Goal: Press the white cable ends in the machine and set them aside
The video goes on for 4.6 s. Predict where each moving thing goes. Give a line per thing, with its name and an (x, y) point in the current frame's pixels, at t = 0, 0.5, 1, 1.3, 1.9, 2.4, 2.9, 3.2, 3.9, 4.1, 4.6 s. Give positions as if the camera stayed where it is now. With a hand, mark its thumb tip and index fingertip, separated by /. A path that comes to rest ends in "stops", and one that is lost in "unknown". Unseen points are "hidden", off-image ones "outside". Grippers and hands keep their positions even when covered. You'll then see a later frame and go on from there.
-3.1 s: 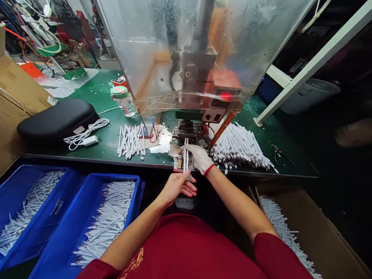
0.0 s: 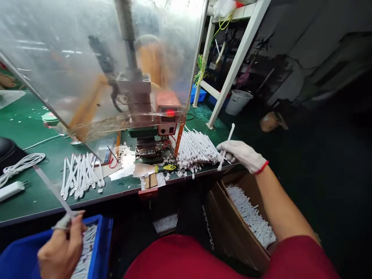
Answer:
pair of short white cables: (227, 146) (219, 144) (214, 142) (218, 140) (204, 124) (175, 179) (165, 170) (156, 174) (150, 172) stops
left hand: (85, 228)/(84, 227) (89, 200)/(82, 209) unknown
right hand: (220, 146)/(217, 150) (213, 148)/(215, 149) (212, 145)/(215, 146) (214, 139)/(218, 142) (200, 125)/(203, 131) (172, 165)/(177, 172) (160, 172)/(164, 177) (153, 170)/(157, 176) (146, 167)/(149, 172) stops

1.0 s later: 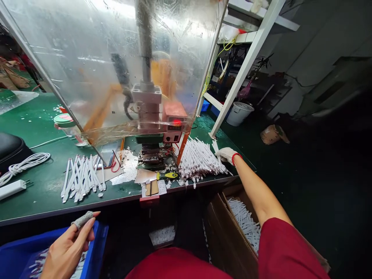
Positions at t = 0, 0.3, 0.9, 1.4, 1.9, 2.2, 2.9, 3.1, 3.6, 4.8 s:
pair of short white cables: (217, 152) (221, 150) (208, 134) (178, 187) (168, 177) (159, 180) (153, 178) (153, 178) (153, 180) (153, 177)
right hand: (214, 154)/(218, 155) (217, 149)/(221, 152) (204, 134)/(206, 141) (176, 172)/(180, 180) (164, 179)/(167, 184) (156, 176)/(159, 183) (149, 173)/(152, 178) (149, 174)/(154, 178) (149, 172)/(152, 177) (151, 162)/(149, 165)

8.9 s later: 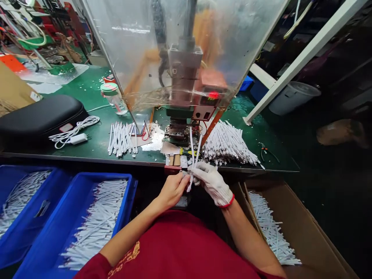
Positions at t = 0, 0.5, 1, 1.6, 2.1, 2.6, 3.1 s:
pair of short white cables: (195, 158) (189, 162) (188, 159) (177, 152) stops
left hand: (191, 176)/(189, 185) (182, 183)/(181, 189) (184, 184)/(183, 188) (179, 174)/(182, 177) (178, 168)/(181, 179) (178, 169)/(181, 178) (178, 165)/(184, 176)
right hand: (192, 168)/(192, 172) (186, 166)/(184, 169) (183, 165)/(183, 168) (174, 153)/(176, 159) (173, 150)/(174, 155) (174, 150)/(174, 155) (173, 144)/(172, 147)

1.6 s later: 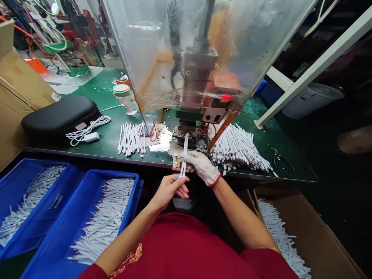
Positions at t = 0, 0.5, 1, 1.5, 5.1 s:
left hand: (187, 177)/(189, 181) (186, 172)/(188, 183) (186, 172)/(188, 182) (186, 168)/(191, 180) (169, 176)/(170, 172)
right hand: (183, 156)/(184, 162) (181, 153)/(181, 158) (182, 152)/(182, 157) (181, 146)/(180, 150) (273, 124)/(273, 130)

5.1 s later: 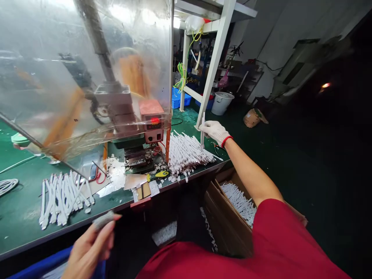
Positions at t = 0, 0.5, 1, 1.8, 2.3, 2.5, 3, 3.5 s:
pair of short white cables: (203, 130) (169, 179) (163, 177) (141, 182) (138, 184) stops
left hand: (125, 219)/(129, 212) (166, 200)/(171, 197) (163, 204)/(168, 203) (147, 207)/(156, 208) (146, 203)/(154, 211) (146, 202)/(155, 212) (146, 203)/(155, 212) (144, 198)/(155, 207)
right hand: (199, 129)/(201, 132) (170, 159)/(173, 163) (159, 169)/(164, 173) (138, 182)/(141, 188) (135, 180)/(138, 186) (135, 180)/(138, 185) (135, 179)/(138, 184) (135, 167)/(134, 171)

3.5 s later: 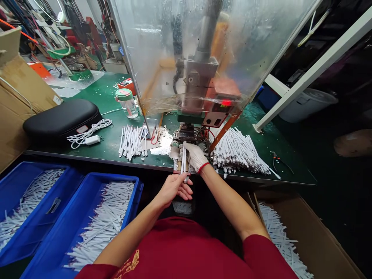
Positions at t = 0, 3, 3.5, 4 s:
pair of short white cables: hidden (267, 163) (270, 167) (298, 169)
right hand: (183, 143)/(181, 146) (270, 167)/(274, 170) (278, 178)/(275, 173) (287, 176)/(282, 172)

